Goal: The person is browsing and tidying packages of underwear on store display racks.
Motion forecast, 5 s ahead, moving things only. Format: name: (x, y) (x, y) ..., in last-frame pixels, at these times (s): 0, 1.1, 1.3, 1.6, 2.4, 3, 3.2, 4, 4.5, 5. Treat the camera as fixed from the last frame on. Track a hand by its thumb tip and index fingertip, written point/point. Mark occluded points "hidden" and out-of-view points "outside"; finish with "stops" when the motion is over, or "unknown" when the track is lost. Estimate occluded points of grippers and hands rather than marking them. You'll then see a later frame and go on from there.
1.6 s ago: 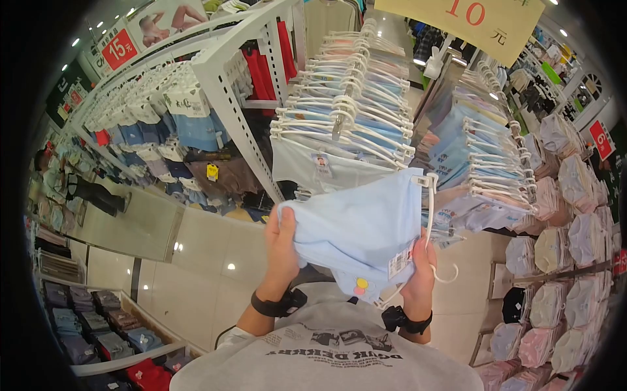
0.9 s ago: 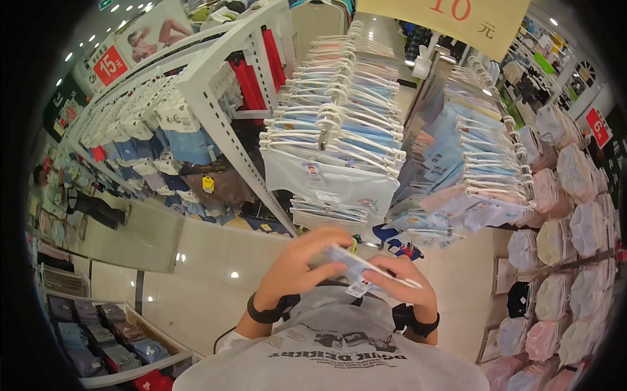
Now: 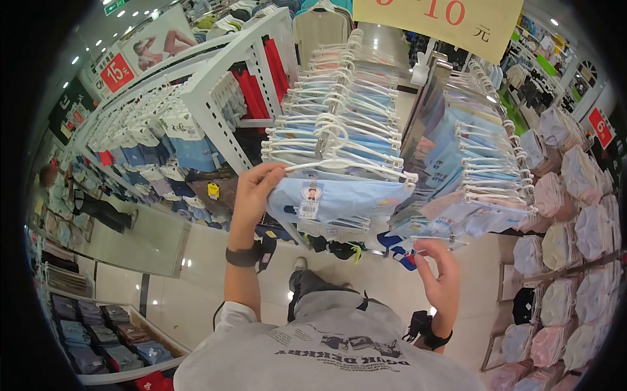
light blue children's underwear on white hanger: (338, 195) (325, 197) stops
left hand: (280, 172)/(287, 171) (272, 213)/(271, 206) (280, 229)/(281, 224) (294, 225)/(296, 222) (174, 216)/(174, 216) (147, 210)/(147, 206) (138, 186)/(140, 184) (131, 153)/(129, 146) (141, 180)/(143, 178) (175, 264)/(179, 263)
right hand: (418, 258)/(421, 246) (387, 263)/(384, 255) (381, 263)/(376, 257) (381, 263)/(376, 254) (210, 225)/(202, 211) (164, 190)/(160, 184) (154, 180)/(148, 175) (132, 185)/(133, 180) (129, 212)/(131, 204) (164, 293)/(164, 285)

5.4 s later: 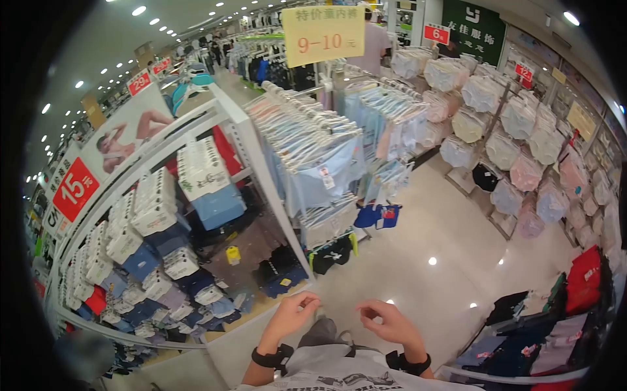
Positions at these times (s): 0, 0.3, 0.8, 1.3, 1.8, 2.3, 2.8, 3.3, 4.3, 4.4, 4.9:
pale lavender cartoon-print underwear on white hanger: (409, 132) (409, 132) (409, 132) (409, 132) (403, 134) (421, 143) (433, 170) (439, 169) (431, 156) (430, 157) (438, 165)
left hand: (316, 305)/(318, 302) (351, 277)/(351, 276) (373, 199)/(372, 200) (381, 182)/(380, 184) (413, 178)/(409, 179) (427, 163)/(403, 155) (441, 153)/(437, 153) (448, 149)/(441, 150) (422, 145)/(424, 152) (420, 145)/(422, 151) (435, 149)/(433, 150)
right hand: (363, 321)/(355, 310) (395, 286)/(384, 274) (413, 180)/(405, 171) (418, 114)/(416, 105) (422, 108)/(419, 103) (445, 123)/(444, 119) (455, 152)/(449, 153) (451, 150)/(447, 152) (450, 139)/(443, 139) (449, 140)/(441, 141) (450, 147)/(451, 150)

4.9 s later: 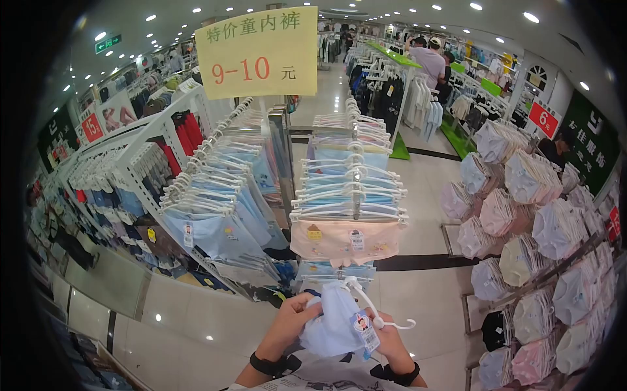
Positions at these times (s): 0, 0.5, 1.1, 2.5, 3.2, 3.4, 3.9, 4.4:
pale lavender cartoon-print underwear on white hanger: (335, 323) (323, 307) (367, 296) (333, 346) (344, 251) (348, 256) (347, 246) (347, 246)
left hand: (319, 307)/(319, 304) (275, 286)/(272, 285) (343, 321)/(352, 303) (320, 322)/(322, 318) (309, 228)/(309, 226) (310, 229)/(309, 224) (274, 301)/(273, 294) (179, 309)/(183, 306)
right hand: (360, 320)/(359, 325) (378, 308)/(374, 314) (384, 302)/(368, 289) (350, 338)/(348, 336) (423, 313)/(425, 301) (409, 313)/(406, 306) (351, 310)/(348, 301) (208, 296)/(202, 280)

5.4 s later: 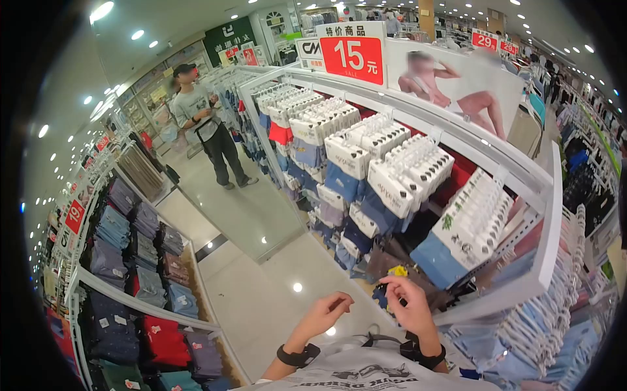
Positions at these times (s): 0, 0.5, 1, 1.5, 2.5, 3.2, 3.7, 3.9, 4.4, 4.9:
blue underwear pack with white card header: (345, 170) (345, 170) (345, 170) (345, 170) (313, 193) (307, 202) (327, 197) (338, 178) (348, 177) (353, 178)
left hand: (349, 302)/(353, 301) (344, 223)/(348, 217) (317, 176)/(318, 161) (326, 167)/(327, 151) (311, 172)/(319, 166) (305, 188)/(311, 181) (321, 174)/(328, 168) (329, 155)/(334, 150) (337, 156)/(341, 152) (329, 217)/(328, 220)
right hand: (390, 294)/(384, 283) (369, 257)/(365, 247) (330, 204)/(330, 195) (339, 192)/(343, 182) (310, 194)/(319, 191) (301, 198)/(311, 192) (325, 202)/(334, 199) (333, 208)/(336, 204) (330, 219)/(332, 221) (347, 249)/(343, 269)

